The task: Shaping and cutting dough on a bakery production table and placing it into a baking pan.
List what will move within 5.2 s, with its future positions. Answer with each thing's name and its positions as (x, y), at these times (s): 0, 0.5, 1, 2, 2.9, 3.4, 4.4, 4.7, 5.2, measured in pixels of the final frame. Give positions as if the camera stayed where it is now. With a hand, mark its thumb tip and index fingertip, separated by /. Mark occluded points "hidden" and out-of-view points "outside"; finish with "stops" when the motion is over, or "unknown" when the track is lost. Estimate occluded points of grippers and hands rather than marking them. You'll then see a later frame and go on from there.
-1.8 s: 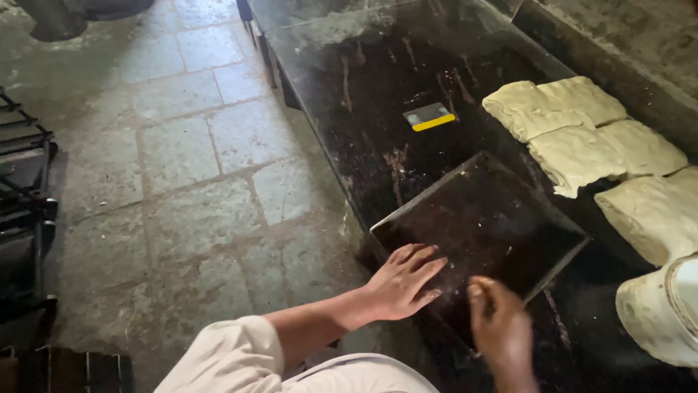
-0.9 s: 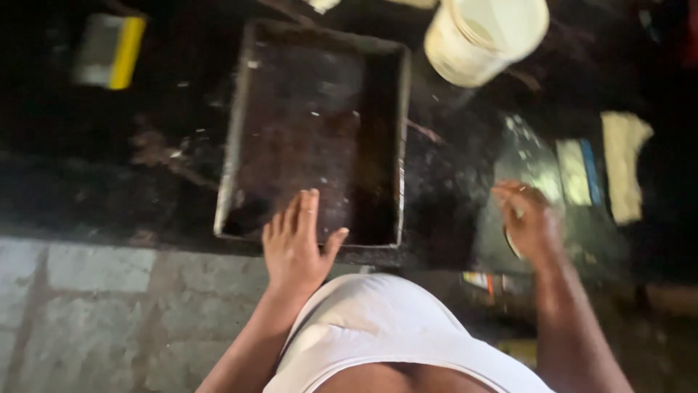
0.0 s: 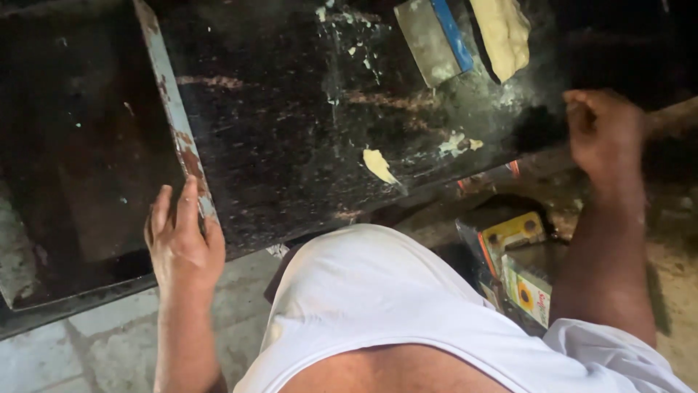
blue-handled dough scraper: (434, 39) (434, 39) (434, 39) (434, 39) (434, 39) (434, 39) (434, 39) (434, 39) (333, 71)
long flat dough strip: (495, 36) (458, 43) (470, 71) (377, 157) (411, 144) (427, 148) (409, 150) (375, 172) (375, 172)
left hand: (211, 219)/(191, 178) (221, 214)/(177, 172) (403, 197)/(402, 147) (290, 189)/(300, 186) (328, 177)/(329, 160) (348, 169)/(340, 169) (312, 208)/(303, 179) (305, 205)/(297, 183) (307, 203)/(300, 186)
right hand: (577, 107)/(569, 102) (477, 1)/outside (488, 51)/(493, 26) (495, 139)/(495, 133) (488, 120)/(497, 91) (448, 147)/(456, 116) (371, 190)/(376, 147) (384, 140)/(383, 127) (342, 67)/(365, 25)

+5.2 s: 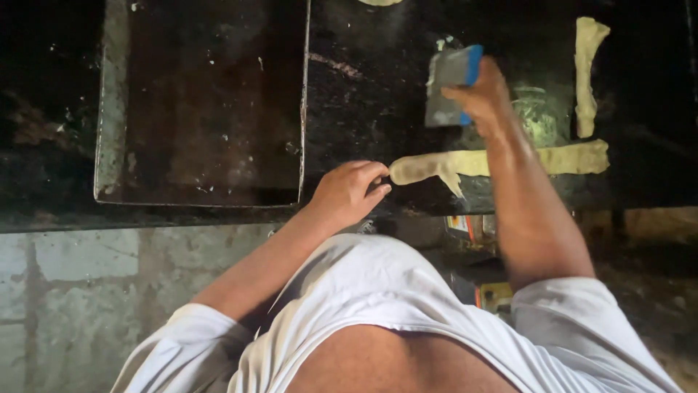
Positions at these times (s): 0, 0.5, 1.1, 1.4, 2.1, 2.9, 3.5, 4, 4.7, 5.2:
blue-handled dough scraper: (453, 86) (477, 167) (567, 163) (632, 152) (542, 74) (517, 90) stops
small dough piece: hidden hidden (399, 174) (399, 174) (389, 167) (386, 152) (395, 163) (408, 155) (376, 171) (394, 181)
left hand: (389, 189)/(386, 174) (384, 181)/(378, 175) (383, 174)/(378, 170) (388, 174)/(383, 166) (387, 173)/(384, 165) (382, 152)/(394, 150) (383, 159)/(385, 151) (414, 183)/(419, 169) (364, 153)/(346, 112) (286, 153)/(283, 136)
right hand: (442, 89)/(472, 62) (482, 162)/(497, 148) (565, 161)/(575, 145) (623, 150)/(626, 142) (539, 68)/(551, 60) (410, 143)/(409, 117) (411, 171)/(406, 159) (419, 164)/(420, 149) (389, 177)/(380, 159) (400, 178)/(397, 168)

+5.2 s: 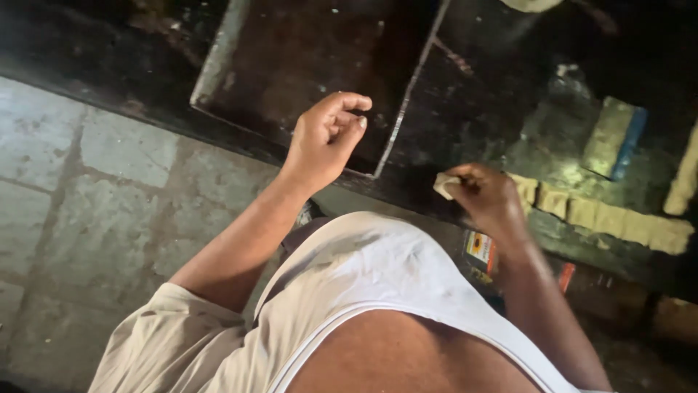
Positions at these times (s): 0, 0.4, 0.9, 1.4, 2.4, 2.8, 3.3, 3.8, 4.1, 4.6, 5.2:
small dough piece: (446, 184) (386, 169) (379, 165) (374, 165) (362, 166) stops
small dough piece: (523, 191) (523, 191) (523, 191) (498, 191) (443, 160) (447, 139) (467, 174) (474, 187) (487, 188) (471, 163) (457, 174)
left hand: (363, 119)/(366, 102) (376, 145)/(377, 136) (379, 172)/(383, 163) (404, 145)/(404, 137) (438, 143)/(444, 141) (434, 128)/(440, 125) (460, 179)/(471, 175) (461, 193)/(487, 183) (470, 196)/(466, 189) (469, 164)/(479, 168) (456, 170)/(448, 117)
right hand: (451, 184)/(451, 173) (403, 183)/(409, 167) (508, 185)/(507, 172) (506, 197)/(516, 188) (460, 203)/(462, 196) (478, 226)/(469, 206) (481, 170)/(484, 162) (486, 186)/(494, 182) (501, 192)/(505, 181) (466, 196)/(478, 182) (465, 180)/(477, 148)

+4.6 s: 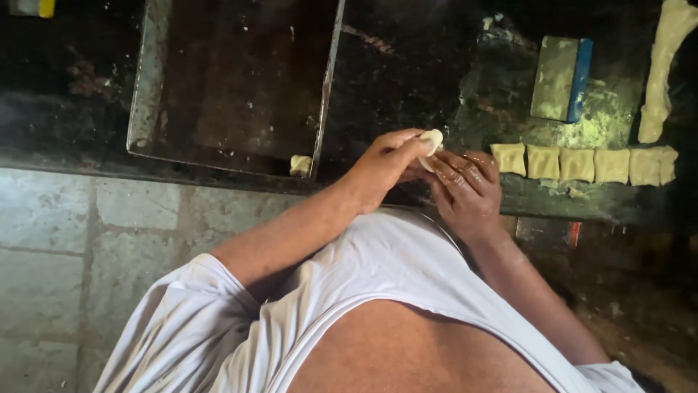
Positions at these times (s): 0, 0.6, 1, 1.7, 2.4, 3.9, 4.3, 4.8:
dough strip with a flared end: (663, 70) (663, 70) (663, 70) hidden hidden (665, 91) (655, 72) (655, 72)
small dough piece: (430, 143) (423, 157) (427, 157) (337, 156) (313, 174) (287, 162) stops
small dough piece: (508, 158) (508, 158) (508, 158) (508, 158) hidden (420, 162) (406, 154) (414, 159)
left hand: (428, 144)/(440, 146) (418, 153)/(401, 105) (356, 128)/(357, 100) (308, 153)/(304, 134) (319, 172)/(322, 165) (402, 171)/(409, 163) (399, 157)/(405, 147) (428, 179)/(423, 167)
right hand: (430, 176)/(434, 159) (427, 160)/(429, 127) (473, 136)/(463, 124) (353, 155)/(355, 143) (460, 150)/(453, 147) (638, 149)/(637, 140) (554, 161)/(550, 156) (425, 163)/(422, 150)

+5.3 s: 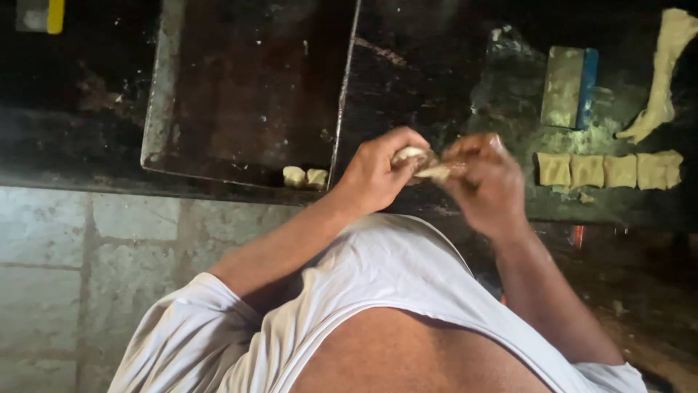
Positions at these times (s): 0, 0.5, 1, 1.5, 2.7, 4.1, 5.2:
small dough piece: (420, 163) (420, 158) (410, 156) (412, 154) (422, 167) (254, 176) (254, 176)
small dough piece: (554, 169) (554, 169) (554, 169) (554, 169) (554, 169) (554, 193) (431, 165)
left hand: (417, 156)/(420, 144) (407, 167)/(397, 164) (404, 162)/(397, 141) (413, 143)/(422, 150) (301, 147)/(301, 128) (403, 180)/(408, 158) (423, 173)/(411, 169)
right hand: (434, 182)/(439, 171) (470, 196)/(492, 163) (424, 154)/(428, 145) (410, 183)/(422, 167) (433, 168)/(433, 153) (558, 212)/(568, 195) (439, 175)/(437, 162)

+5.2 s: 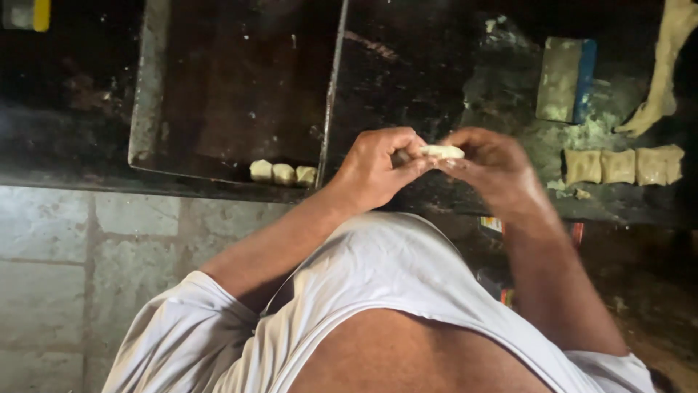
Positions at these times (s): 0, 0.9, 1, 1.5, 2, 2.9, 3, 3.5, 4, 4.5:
small dough piece: (438, 152) (405, 125) (406, 129) (402, 134) (407, 158) (296, 153) (299, 157) (313, 161) (281, 161) (276, 157)
small dough piece: (582, 166) (582, 166) (582, 166) (582, 166) (582, 166) (582, 166) (582, 166) (582, 166) (609, 167) (511, 172)
left hand: (430, 160)/(418, 156) (412, 137)/(409, 116) (412, 137)/(410, 118) (407, 141)/(410, 127) (388, 132)/(366, 79) (294, 140)/(289, 122) (301, 148)/(298, 132) (313, 161)/(316, 154) (281, 166)/(283, 151) (423, 178)/(429, 151)
right hand: (446, 163)/(444, 150) (438, 181)/(440, 177) (444, 171)/(441, 157) (417, 171)/(418, 160) (420, 144)/(420, 124) (333, 153)/(339, 136) (328, 176)/(333, 159) (485, 148)/(480, 140) (619, 170)/(624, 152) (509, 183)/(518, 168)

